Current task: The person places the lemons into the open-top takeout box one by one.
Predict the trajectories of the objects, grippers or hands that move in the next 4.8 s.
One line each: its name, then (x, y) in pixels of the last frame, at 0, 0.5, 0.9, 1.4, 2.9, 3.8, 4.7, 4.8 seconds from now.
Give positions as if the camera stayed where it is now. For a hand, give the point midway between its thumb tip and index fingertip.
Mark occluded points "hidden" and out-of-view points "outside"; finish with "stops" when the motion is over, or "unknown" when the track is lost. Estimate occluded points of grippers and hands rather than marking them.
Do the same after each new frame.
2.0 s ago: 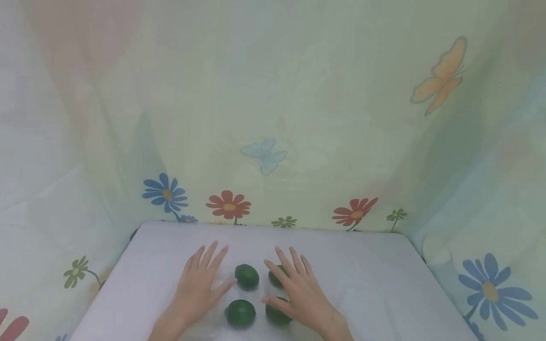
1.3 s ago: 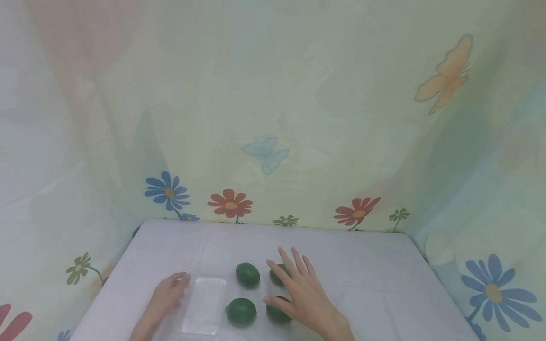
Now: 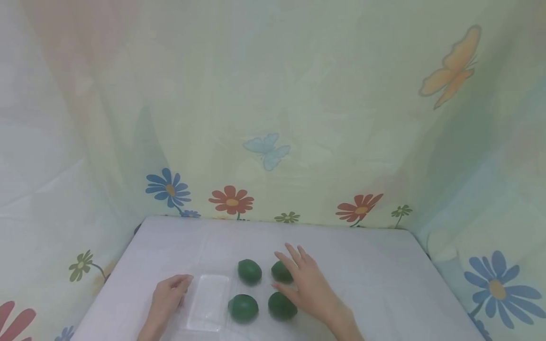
green lemon: (283, 272) (283, 272) (283, 271) (283, 270) (244, 264) (218, 277) stops
right hand: (287, 268) (287, 264) (285, 269) (286, 270) (246, 264) (220, 280) stops

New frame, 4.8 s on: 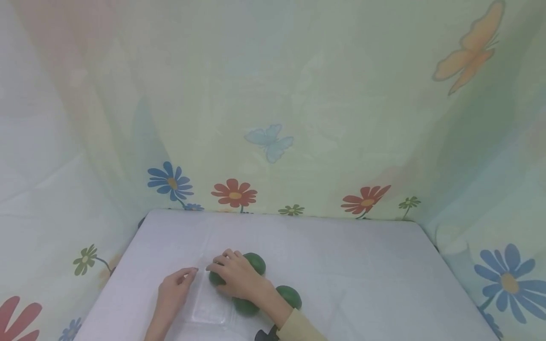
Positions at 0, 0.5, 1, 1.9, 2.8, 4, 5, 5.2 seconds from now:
green lemon: (288, 299) (288, 299) (288, 299) (282, 299) (268, 291) (209, 298) (200, 305) (201, 304)
right hand: (222, 278) (239, 270) (278, 282) (281, 303) (266, 296) (207, 300) (202, 305) (203, 303)

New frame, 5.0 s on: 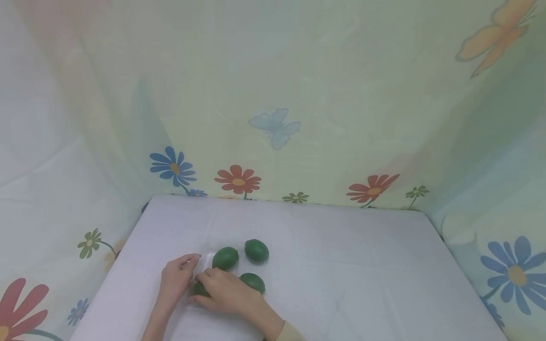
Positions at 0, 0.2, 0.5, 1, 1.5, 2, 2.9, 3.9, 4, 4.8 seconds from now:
green lemon: (256, 251) (256, 251) (256, 251) (256, 251) (256, 251) (256, 251) (254, 250) (258, 249) (252, 251) (219, 268)
right hand: (206, 291) (207, 289) (210, 285) (227, 279) (253, 259) (261, 252) (256, 250) (259, 249) (253, 251) (218, 269)

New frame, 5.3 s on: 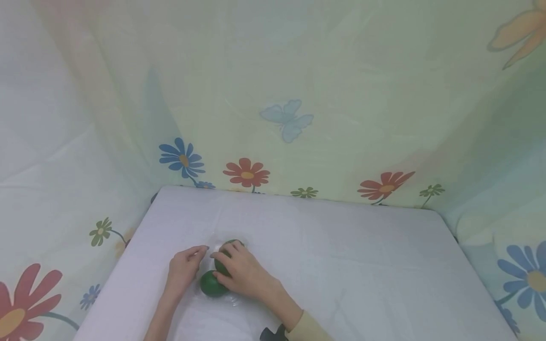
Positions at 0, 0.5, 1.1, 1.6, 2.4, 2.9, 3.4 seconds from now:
green lemon: (257, 280) (257, 280) (257, 280) (257, 280) (254, 282) (265, 276) (241, 240)
right hand: (224, 265) (233, 268) (272, 273) (263, 278) (257, 283) (268, 275) (242, 240)

